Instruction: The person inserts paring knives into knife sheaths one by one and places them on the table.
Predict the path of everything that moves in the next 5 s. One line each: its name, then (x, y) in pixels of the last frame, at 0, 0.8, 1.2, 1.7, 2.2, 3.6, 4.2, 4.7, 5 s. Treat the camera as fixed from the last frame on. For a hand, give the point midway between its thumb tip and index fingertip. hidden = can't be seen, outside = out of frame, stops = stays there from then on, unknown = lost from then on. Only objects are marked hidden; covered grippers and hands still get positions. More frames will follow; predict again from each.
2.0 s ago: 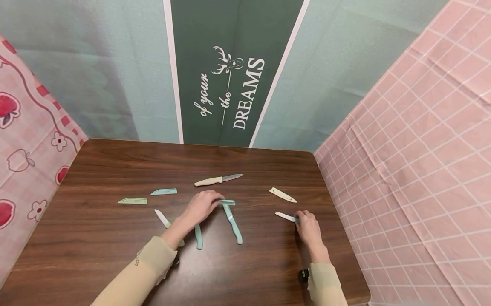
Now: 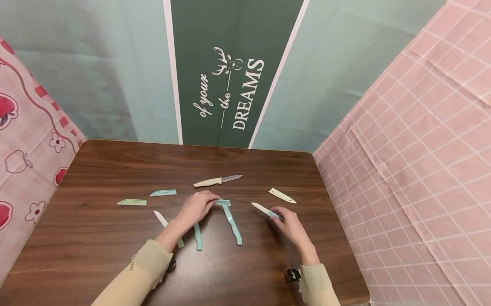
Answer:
light blue paring knife: (271, 213) (270, 209) (267, 205) (263, 201) (259, 201) stops
light blue knife sheath: (219, 202) (218, 198) (220, 195) (222, 191) (226, 190) stops
left hand: (222, 201) (221, 197) (222, 193) (225, 189) (228, 188) stops
right hand: (275, 216) (275, 213) (273, 208) (269, 205) (264, 205) stops

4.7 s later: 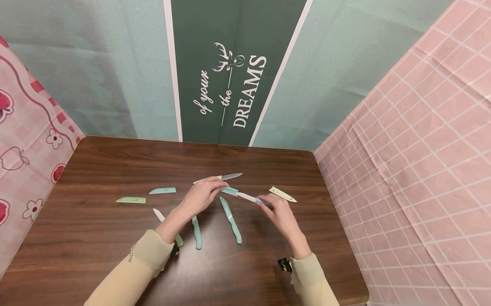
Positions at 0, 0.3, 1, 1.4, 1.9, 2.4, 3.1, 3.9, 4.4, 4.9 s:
light blue knife sheath: (227, 190) (227, 190) (228, 190) (229, 192) (232, 194) (234, 196) (236, 199) (237, 200) (239, 200) (240, 202)
left hand: (230, 188) (230, 188) (231, 188) (232, 190) (235, 192) (237, 194) (240, 196) (241, 198) stops

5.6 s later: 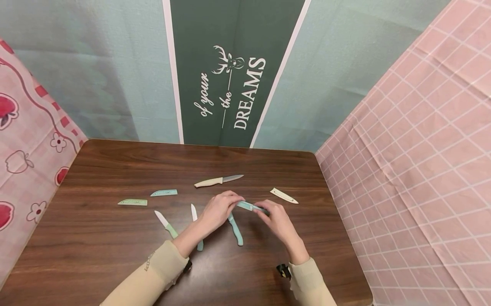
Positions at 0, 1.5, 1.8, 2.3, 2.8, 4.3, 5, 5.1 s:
light blue paring knife: (253, 207) (255, 209) (258, 210) (261, 215) stops
light blue knife sheath: (242, 204) (244, 205) (246, 207) (250, 211) stops
left hand: (246, 203) (245, 205) (246, 206) (251, 210) stops
right hand: (258, 211) (263, 212) (265, 213) (268, 217) stops

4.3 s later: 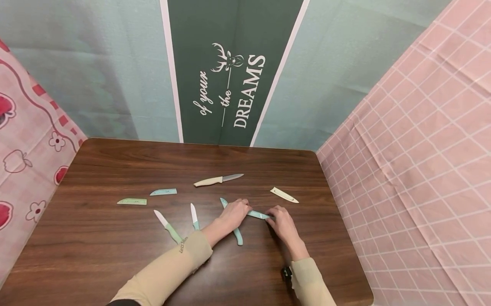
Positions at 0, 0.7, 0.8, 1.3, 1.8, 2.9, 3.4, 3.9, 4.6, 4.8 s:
cream knife sheath: (284, 195) (284, 195) (284, 195) (284, 195) (284, 195) (286, 194) (282, 194) (278, 198) (273, 202) (271, 202)
left hand: (253, 214) (252, 212) (252, 212) (257, 209) (272, 209) (279, 201) (279, 199) (277, 200) (272, 205) (271, 204)
right hand: (271, 220) (271, 220) (270, 220) (275, 213) (284, 205) (292, 198) (289, 197) (283, 201) (277, 207) (275, 206)

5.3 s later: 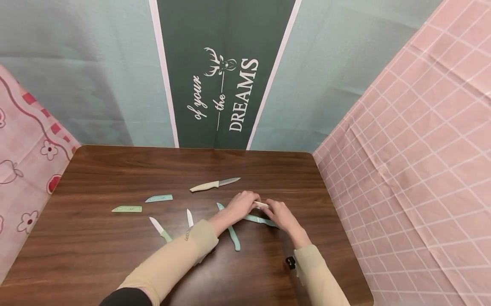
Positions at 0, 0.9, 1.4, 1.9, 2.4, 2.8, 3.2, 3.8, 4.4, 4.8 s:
left hand: (264, 207) (257, 208) (256, 208) (241, 196) (220, 185) (214, 186) stops

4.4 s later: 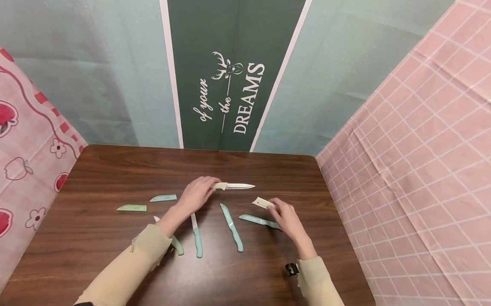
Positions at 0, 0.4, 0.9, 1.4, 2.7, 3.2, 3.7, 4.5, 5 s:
cream knife sheath: (265, 204) (267, 202) (270, 199) (271, 196) (270, 197) (269, 197) stops
cream-handled steel paring knife: (225, 186) (222, 187) (224, 188) (225, 187) (226, 189) (227, 189) (230, 190) (234, 192) (236, 193)
left hand: (221, 187) (219, 187) (221, 188) (222, 188) (222, 190) (222, 189) (226, 189) (229, 192) (230, 194)

